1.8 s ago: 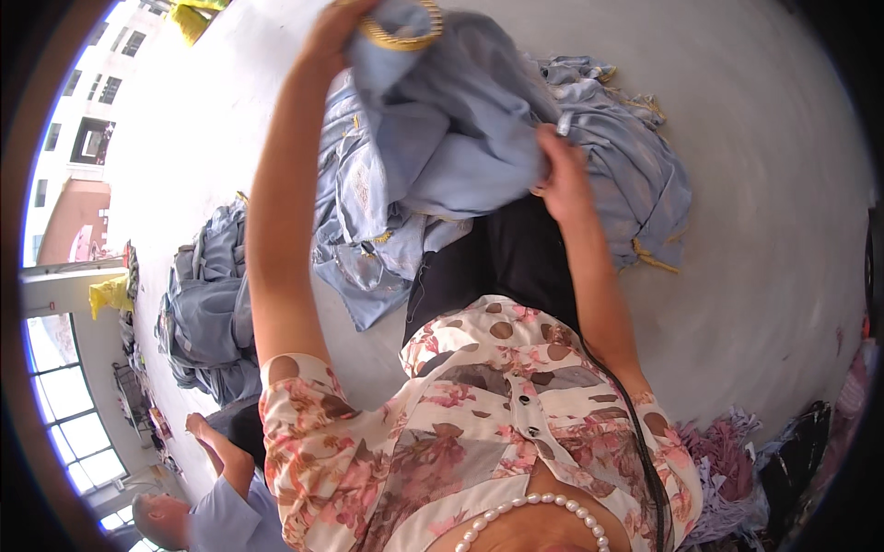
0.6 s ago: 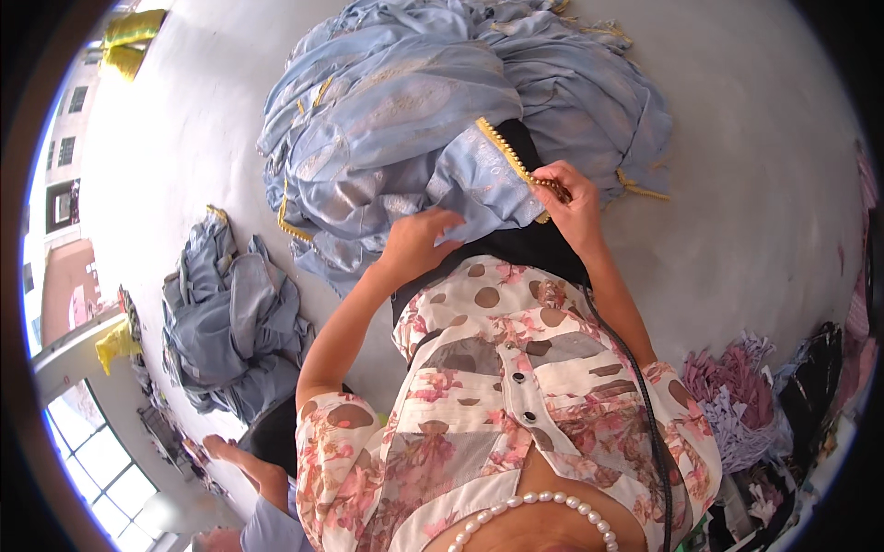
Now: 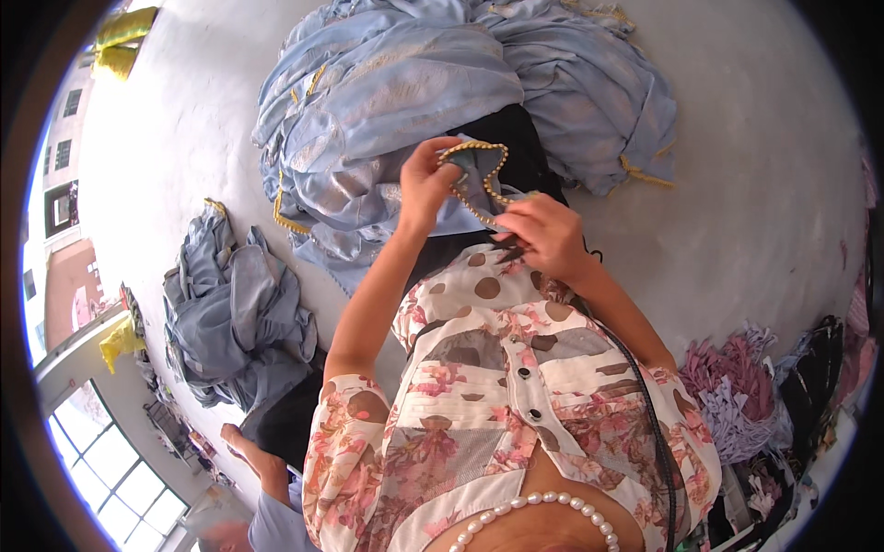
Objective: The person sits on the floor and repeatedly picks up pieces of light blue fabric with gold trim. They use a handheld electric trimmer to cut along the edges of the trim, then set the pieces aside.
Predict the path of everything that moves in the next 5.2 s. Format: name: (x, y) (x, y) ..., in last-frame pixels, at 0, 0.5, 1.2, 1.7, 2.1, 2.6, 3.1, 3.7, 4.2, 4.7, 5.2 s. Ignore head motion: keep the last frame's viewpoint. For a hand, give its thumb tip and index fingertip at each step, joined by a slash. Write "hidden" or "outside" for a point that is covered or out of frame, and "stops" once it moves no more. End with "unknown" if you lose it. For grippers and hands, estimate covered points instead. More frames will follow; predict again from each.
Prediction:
light blue garment with gold trim: (401, 117) (400, 125) (381, 139) (383, 138) (390, 134) (379, 134) (373, 133) (373, 131) (377, 125) (374, 129) (391, 115)
small black thread snips: (514, 246) (565, 198) (509, 188) (528, 191) (541, 194) (512, 129) (525, 131) (510, 135) (505, 156) (497, 163) (549, 136)
left hand: (460, 168)/(457, 142) (440, 194)/(432, 178) (464, 182)/(467, 167) (472, 186)/(474, 169) (403, 149)/(410, 135) (493, 198)/(474, 172) (451, 194)/(460, 163) (449, 182)/(460, 165) (471, 192)/(473, 172) (447, 185)/(458, 167) (276, 202)/(279, 183)
right hand: (519, 227)/(509, 218) (538, 203)/(543, 189) (503, 199)/(516, 177) (519, 174)/(528, 166) (517, 191)/(522, 182) (497, 129)/(497, 142) (481, 153)/(485, 136) (503, 144)/(513, 134) (507, 158)/(522, 142) (494, 178)/(504, 152) (549, 141)/(554, 131)

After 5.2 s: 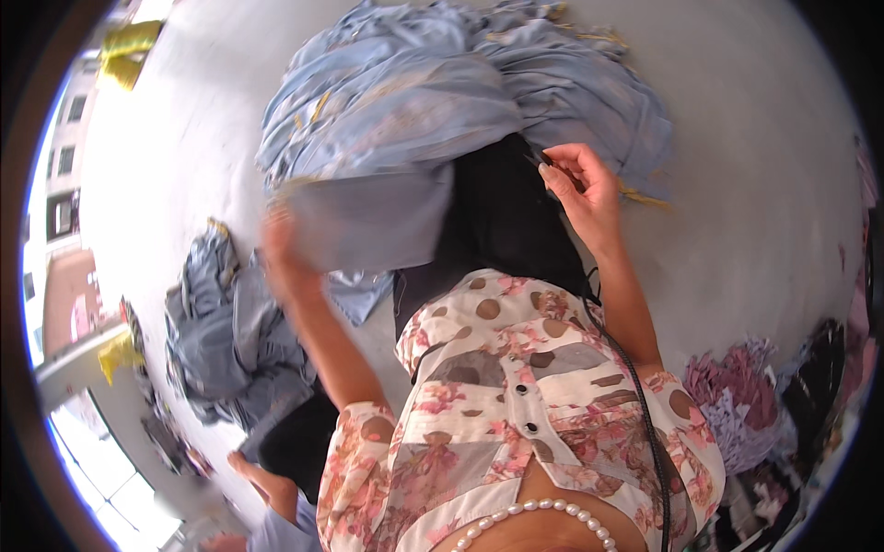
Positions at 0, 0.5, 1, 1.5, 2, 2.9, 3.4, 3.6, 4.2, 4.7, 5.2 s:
light blue garment with gold trim: (394, 145) (417, 109) (378, 99) (343, 118) hidden hidden hidden hidden hidden hidden hidden
light blue garment with gold trim: (587, 103) (576, 125) (576, 113) (560, 106) (427, 180) (419, 165) (440, 160) (428, 170) (408, 174) stops
small black thread snips: (544, 163) (627, 194) (603, 160) (487, 273) (552, 255) hidden hidden hidden (450, 210) (448, 210) (467, 197)
left hand: (283, 228)/(287, 209) (428, 190)/(436, 155) (342, 145)/(356, 122) (319, 136)/(321, 115) (343, 220)/(355, 205) (288, 174)/(298, 175) (451, 264)/(460, 266) (450, 253)/(466, 250) (429, 229)/(442, 237) (433, 228)/(447, 246) (411, 231)/(419, 213)
right hand: (544, 168)/(549, 158) (612, 179)/(609, 186) (615, 142)/(612, 150) (502, 282)/(495, 262) (554, 251)/(550, 243) (585, 122)/(590, 120) (590, 117)/(594, 117) (585, 119)/(590, 116) (453, 219)/(462, 203) (448, 216)/(459, 199) (471, 206)/(478, 188)

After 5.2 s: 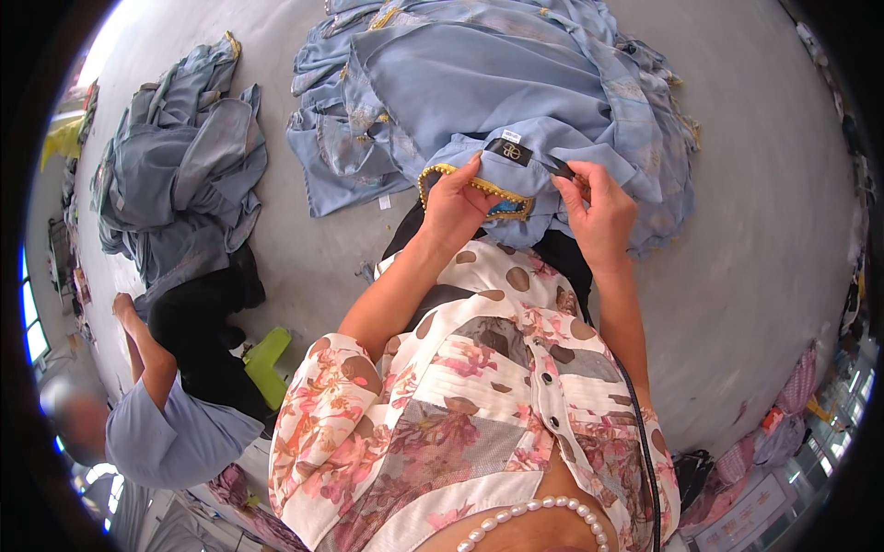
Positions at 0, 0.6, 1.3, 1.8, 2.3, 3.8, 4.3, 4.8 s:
light blue garment with gold trim: (504, 108) (503, 109) (505, 108) (503, 109) (506, 108) (513, 143) (505, 123) (526, 120)
small black thread snips: (558, 168) (546, 171) (541, 162) (604, 169) (600, 150) (524, 252) (590, 233) (661, 212)
left hand: (473, 158)/(492, 147) (474, 158)/(491, 149) (477, 159)/(494, 150) (474, 162)/(493, 150) (480, 164)/(501, 155) (390, 139)/(388, 148) (601, 160)/(612, 142) (571, 156)/(580, 141)
right hand: (555, 178)/(573, 168) (542, 182)/(561, 172) (527, 170)/(540, 147) (575, 158)/(587, 146) (568, 140)/(573, 149) (527, 247)/(528, 237) (508, 247)/(509, 240) (634, 193)/(655, 177)

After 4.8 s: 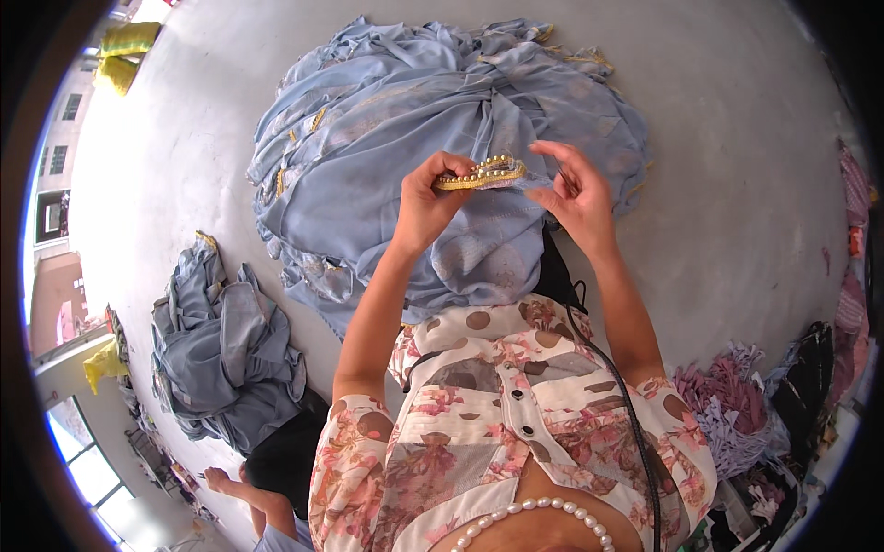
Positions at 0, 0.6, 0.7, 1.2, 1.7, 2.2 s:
small black thread snips: (566, 179) (525, 186) (544, 182) (561, 175) (524, 198) (534, 199)
left hand: (470, 190)/(464, 176) (497, 200)/(495, 186) (500, 204)/(499, 189) (501, 206)/(503, 183) (490, 214)/(500, 179) (490, 224)/(505, 187)
right hand: (530, 184)/(540, 154) (505, 190)/(510, 177) (511, 184)/(518, 177) (525, 165)/(528, 164) (524, 195)/(525, 199) (526, 201)/(531, 194)

